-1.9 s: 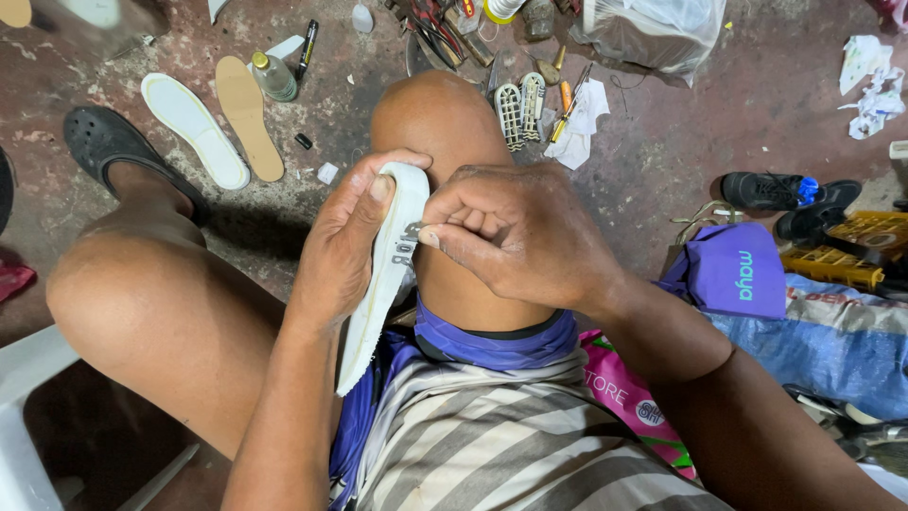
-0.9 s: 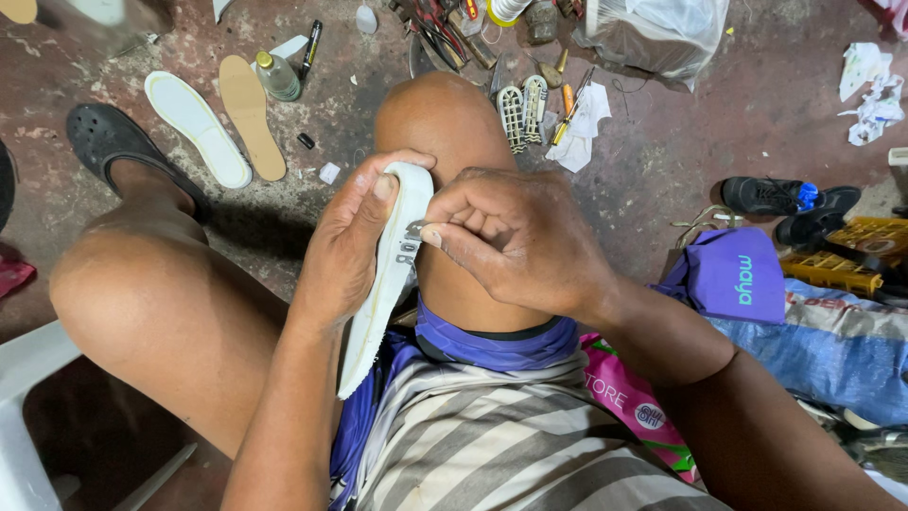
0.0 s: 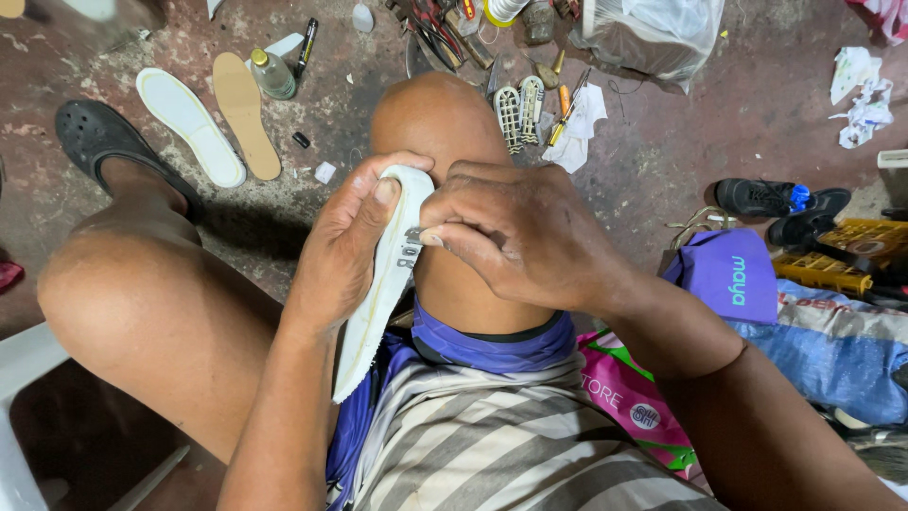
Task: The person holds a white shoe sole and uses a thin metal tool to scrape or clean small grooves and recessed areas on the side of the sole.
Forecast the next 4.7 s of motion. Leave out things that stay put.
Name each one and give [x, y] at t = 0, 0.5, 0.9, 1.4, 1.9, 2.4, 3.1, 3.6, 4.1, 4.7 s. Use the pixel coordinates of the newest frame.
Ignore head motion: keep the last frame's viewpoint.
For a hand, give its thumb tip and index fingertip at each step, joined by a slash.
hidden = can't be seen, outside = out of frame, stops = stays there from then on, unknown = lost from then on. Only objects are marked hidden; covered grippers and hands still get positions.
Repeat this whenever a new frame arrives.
white shoe sole: [383, 280] [383, 279] [384, 275] [355, 265] [241, 292] [238, 290] [244, 120] [240, 127] [246, 129] [253, 130]
thin metal razor blade: [418, 234] [416, 233] [414, 227] [403, 244] [348, 237] [265, 153] [289, 246] [269, 279] [267, 277] [268, 268]
left hand: [390, 182]/[425, 166] [391, 181]/[426, 166] [380, 180]/[423, 167] [264, 192]/[311, 142] [90, 357]/[93, 282] [94, 264]/[256, 203] [217, 193]/[228, 108] [219, 200]/[226, 113] [222, 200]/[231, 114] [235, 192]/[235, 112]
right hand: [428, 239]/[431, 225] [428, 239]/[433, 221] [430, 236]/[432, 220] [413, 247]/[414, 240] [350, 242]/[351, 230] [253, 127]/[257, 117] [300, 248]/[310, 237] [284, 282]/[288, 270] [284, 278]/[292, 268] [290, 270]/[283, 258]

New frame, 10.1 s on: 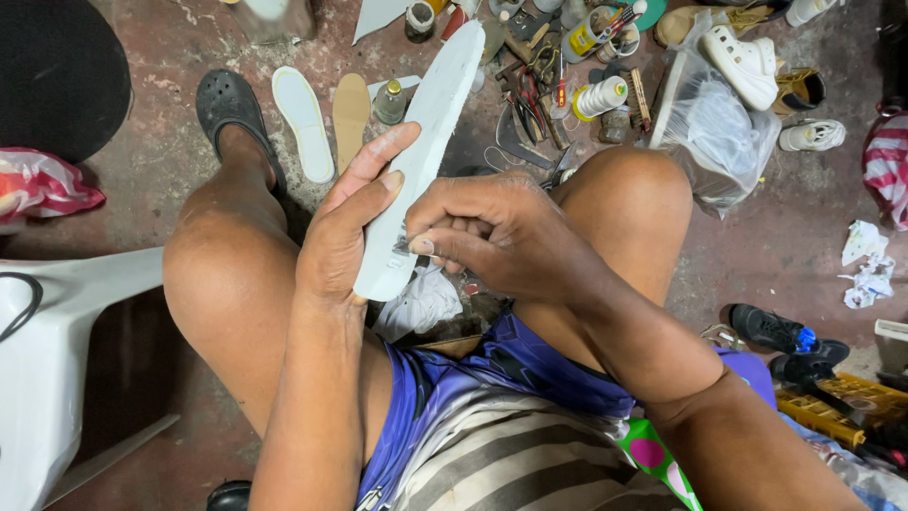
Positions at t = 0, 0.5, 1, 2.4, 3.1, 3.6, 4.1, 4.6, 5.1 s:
white shoe sole: [418, 163] [419, 152] [308, 102] [383, 345] [402, 345] [390, 380] [393, 425] [398, 436] [395, 435]
thin metal razor blade: [409, 244] [404, 249] [440, 195] [467, 155] [398, 268] [363, 328] [316, 326] [315, 341] [315, 335]
left hand: [390, 184]/[411, 132] [387, 184]/[406, 130] [320, 175]/[259, 72] [471, 443]/[469, 433] [393, 353]/[375, 358] [371, 382]/[345, 386] [363, 418]/[349, 421] [366, 429]/[363, 417] [389, 410]/[354, 406]
right hand: [420, 242]/[419, 242] [418, 247]/[418, 244] [446, 195]/[434, 194] [469, 161]/[475, 147] [400, 262]/[424, 242] [363, 322]/[387, 311] [324, 322]/[334, 301] [326, 341]/[327, 316] [326, 338]/[331, 313]

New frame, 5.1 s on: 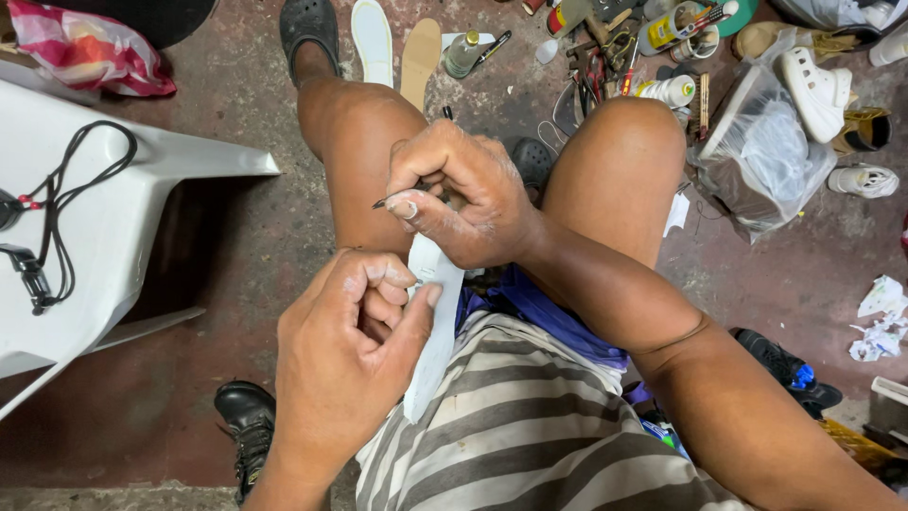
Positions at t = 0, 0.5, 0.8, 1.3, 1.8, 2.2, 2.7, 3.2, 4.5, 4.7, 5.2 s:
white shoe sole: [436, 315] [434, 316] [436, 312] [436, 309] [481, 300] [494, 240] [488, 156] [482, 159] [478, 170] stops
thin metal razor blade: [386, 202] [386, 210] [390, 205] [406, 168] [503, 135] [644, 38] [562, 121] [537, 126] [544, 116] stops
left hand: [432, 295]/[402, 282] [411, 295]/[410, 294] [408, 291]/[407, 290] [372, 236]/[384, 244] [437, 196]/[453, 229] [520, 153]/[552, 130] [521, 74]/[539, 61] [510, 82]/[529, 70] [514, 94]/[533, 81] stops
right hand: [396, 206]/[405, 186] [397, 215]/[403, 193] [401, 206]/[406, 187] [419, 170]/[422, 154] [518, 137]/[518, 118] [669, 40]/[660, 34] [586, 120]/[574, 122] [549, 134]/[553, 132] [549, 126]/[580, 100] [548, 127]/[577, 102] [545, 130]/[570, 110]

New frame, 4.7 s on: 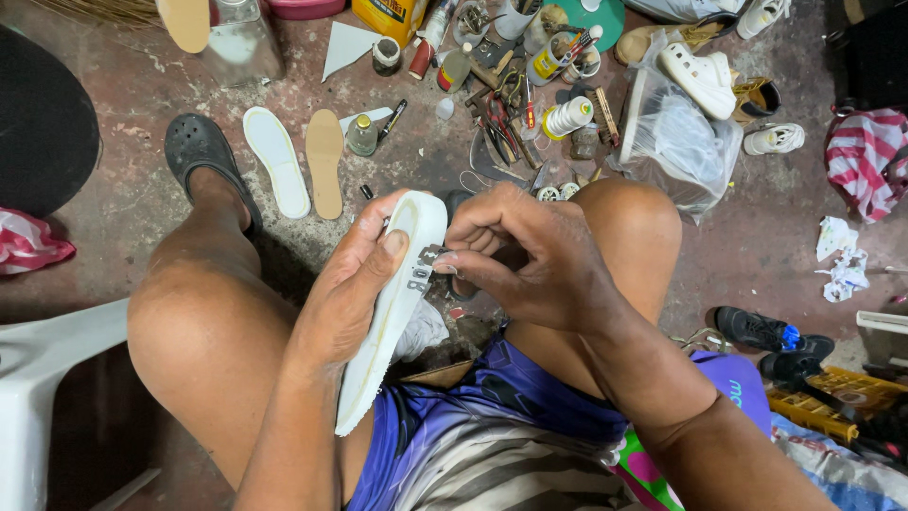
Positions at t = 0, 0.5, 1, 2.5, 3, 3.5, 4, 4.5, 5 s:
white shoe sole: [393, 309] [392, 309] [391, 309] [390, 314] [401, 311] [447, 335] [459, 338] [469, 371] [466, 393]
thin metal razor blade: [436, 255] [434, 257] [435, 257] [434, 264] [471, 210] [429, 179] [397, 212] [380, 251] [355, 287]
left hand: [398, 236]/[421, 199] [400, 238]/[419, 200] [404, 240]/[423, 203] [401, 243]/[425, 208] [393, 241]/[428, 209] [412, 260]/[405, 234] [439, 319]/[428, 303] [432, 362]/[417, 350] [426, 373]/[410, 363]
right hand: [442, 263]/[460, 236] [441, 264]/[457, 241] [442, 263]/[457, 240] [439, 265]/[460, 242] [480, 213]/[499, 179] [439, 187]/[458, 161] [401, 221]/[408, 195] [380, 260]/[387, 233] [366, 292]/[369, 267]

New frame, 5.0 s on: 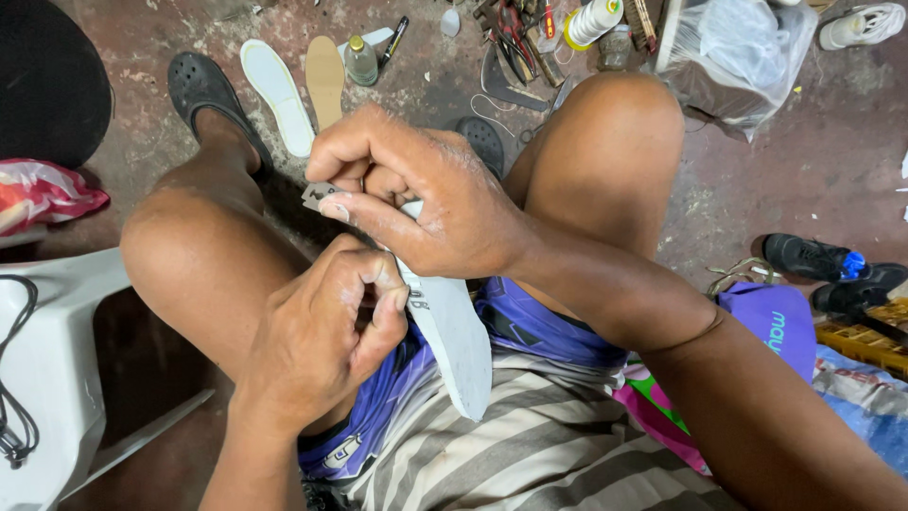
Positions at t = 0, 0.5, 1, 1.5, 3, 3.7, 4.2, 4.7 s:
white shoe sole: [444, 309] [437, 315] [441, 314] [441, 315] [436, 320] [440, 327] [434, 314] [410, 297]
thin metal razor blade: [321, 197] [319, 205] [320, 204] [318, 209] [316, 211] [309, 210] [329, 214] [358, 138]
left hand: [406, 292]/[385, 279] [395, 289]/[383, 281] [398, 294]/[372, 287] [398, 294]/[375, 290] [391, 298]/[370, 291] [385, 295]/[371, 302] [311, 289]/[329, 305] [429, 316]/[375, 230]
right hand: [336, 205]/[333, 175] [333, 209]/[330, 180] [331, 212]/[324, 174] [327, 216]/[323, 181] [331, 221]/[328, 187] [319, 220]/[297, 184] [344, 218]/[349, 187] [367, 153]/[376, 101]

